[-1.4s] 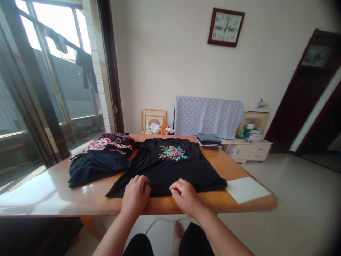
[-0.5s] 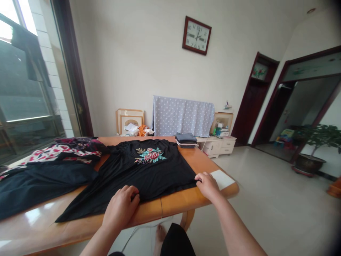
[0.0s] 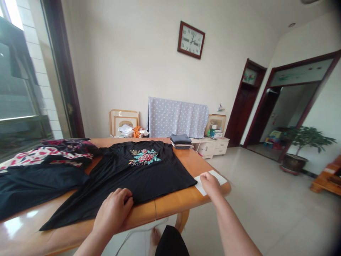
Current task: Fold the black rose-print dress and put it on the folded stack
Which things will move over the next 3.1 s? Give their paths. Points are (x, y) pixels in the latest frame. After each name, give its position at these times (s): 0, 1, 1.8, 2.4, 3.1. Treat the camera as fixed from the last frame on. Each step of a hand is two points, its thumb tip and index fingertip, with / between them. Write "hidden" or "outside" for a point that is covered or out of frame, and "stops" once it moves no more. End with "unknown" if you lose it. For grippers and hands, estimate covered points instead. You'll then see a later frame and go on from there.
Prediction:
black rose-print dress: (139, 171) (139, 173) (141, 172) (146, 175) (142, 178)
left hand: (131, 198)/(131, 199) (136, 206)/(138, 201) (144, 199)/(144, 203) (157, 205)/(157, 209) (157, 214)/(157, 211)
right hand: (202, 177)/(200, 180) (194, 181)/(196, 185) (197, 178)/(199, 179) (205, 179)/(206, 177) (163, 192)/(166, 194)

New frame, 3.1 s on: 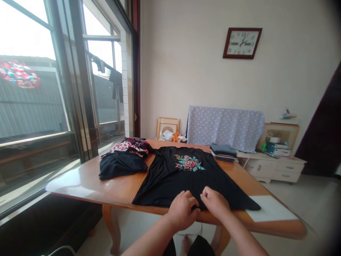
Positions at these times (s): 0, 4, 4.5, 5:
left hand: (198, 212)/(199, 209) (158, 148)/(158, 148) unknown

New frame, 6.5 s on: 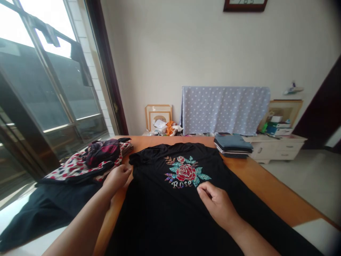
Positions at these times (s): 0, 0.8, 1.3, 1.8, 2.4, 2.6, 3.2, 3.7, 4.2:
black rose-print dress: (184, 198) (184, 202) (184, 198) (186, 203) (185, 205) (187, 207) (186, 205) (185, 206) (185, 210)
left hand: (131, 170)/(127, 175) (132, 204)/(123, 210) unknown
right hand: (200, 191)/(200, 196) (239, 177)/(234, 176) (252, 192)/(258, 199) (252, 197)/(260, 203) (261, 202)/(272, 211) (261, 205)/(272, 214) unknown

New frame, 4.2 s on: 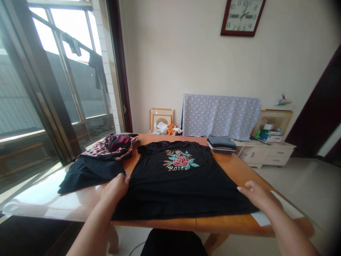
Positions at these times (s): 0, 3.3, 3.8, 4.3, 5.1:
left hand: (130, 177)/(125, 182) (137, 151)/(137, 151) (146, 155)/(145, 156) (155, 163)/(151, 164) (199, 165)/(198, 163)

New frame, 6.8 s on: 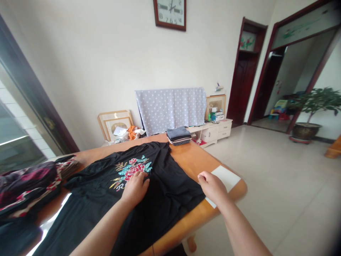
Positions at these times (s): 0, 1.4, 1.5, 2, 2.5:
black rose-print dress: (128, 196) (123, 204) (123, 204) (124, 203) (126, 203)
left hand: (148, 180)/(148, 177) (154, 220)/(152, 220) (163, 228)/(162, 220) (159, 240)/(159, 245) (148, 228)/(146, 229)
right hand: (202, 176)/(201, 183) (202, 183)/(204, 188) (202, 183)/(204, 188) (201, 183)/(205, 188) (206, 185)/(209, 190)

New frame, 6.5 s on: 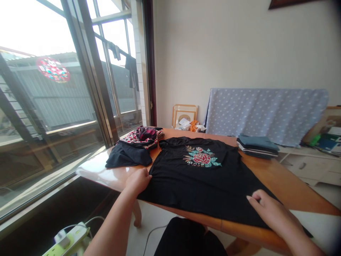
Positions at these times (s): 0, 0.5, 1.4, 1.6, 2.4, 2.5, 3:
left hand: (151, 176)/(146, 179) (148, 170)/(145, 175) (203, 196)/(203, 195) (212, 211)/(213, 204) (203, 202)/(204, 204) (196, 181)/(195, 186) (171, 177)/(169, 167)
right hand: (249, 197)/(256, 204) (249, 196)/(257, 203) (286, 196)/(283, 200) (285, 198)/(288, 205) (288, 212)/(296, 220) (280, 201)/(286, 209) (235, 166)/(238, 170)

